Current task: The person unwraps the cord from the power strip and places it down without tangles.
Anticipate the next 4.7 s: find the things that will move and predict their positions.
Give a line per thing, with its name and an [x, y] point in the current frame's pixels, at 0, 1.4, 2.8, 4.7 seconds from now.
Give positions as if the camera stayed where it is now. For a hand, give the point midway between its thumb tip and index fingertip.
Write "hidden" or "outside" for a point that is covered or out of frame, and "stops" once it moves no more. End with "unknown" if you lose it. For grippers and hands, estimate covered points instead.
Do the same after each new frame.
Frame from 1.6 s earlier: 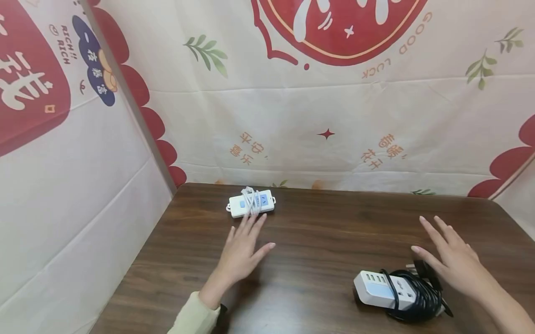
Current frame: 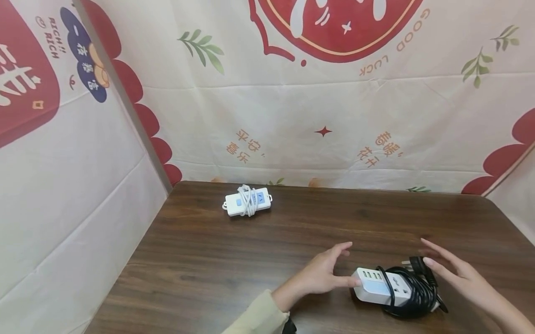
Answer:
white power strip with black cord: [393, 289] [390, 282] [374, 263] [362, 261]
left hand: [364, 262] [380, 277] [355, 261] [348, 260]
right hand: [431, 248] [431, 252] [441, 244] [530, 229]

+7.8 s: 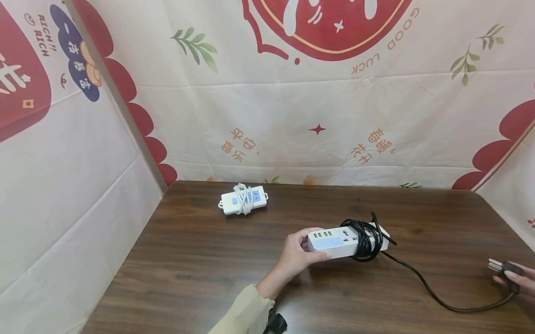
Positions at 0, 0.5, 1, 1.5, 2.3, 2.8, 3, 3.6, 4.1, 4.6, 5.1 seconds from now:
white power strip with black cord: [349, 241] [348, 242] [349, 243] [351, 244] [351, 244] [350, 244] [350, 244] [350, 247] [345, 243] [344, 238] [341, 234]

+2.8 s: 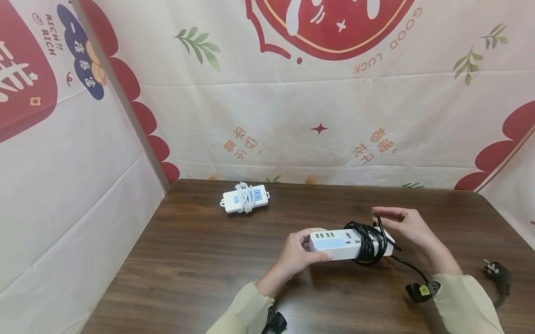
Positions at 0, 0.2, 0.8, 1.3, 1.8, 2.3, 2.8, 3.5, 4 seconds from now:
white power strip with black cord: [351, 243] [350, 243] [351, 246] [346, 242] [345, 237] [342, 233] [341, 231] [343, 232] [348, 239]
left hand: [338, 243] [337, 244] [337, 246] [334, 243] [333, 239] [330, 236] [328, 234] [330, 235] [333, 240]
right hand: [384, 214] [381, 214] [390, 211] [402, 216] [415, 229] [417, 239] [418, 246] [412, 248] [420, 239]

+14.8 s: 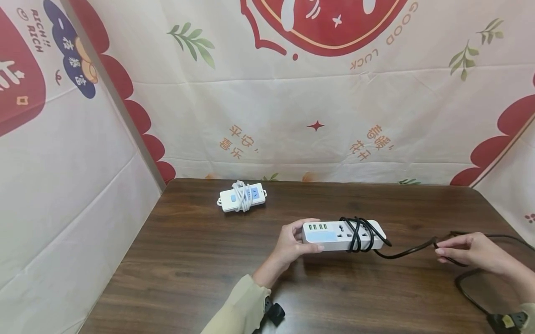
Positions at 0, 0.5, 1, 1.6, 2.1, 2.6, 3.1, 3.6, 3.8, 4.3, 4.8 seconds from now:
right hand: [446, 252] [451, 246] [450, 229] [457, 210] [449, 218] [431, 220] [408, 214] [398, 212] [395, 211] [393, 208] [402, 209]

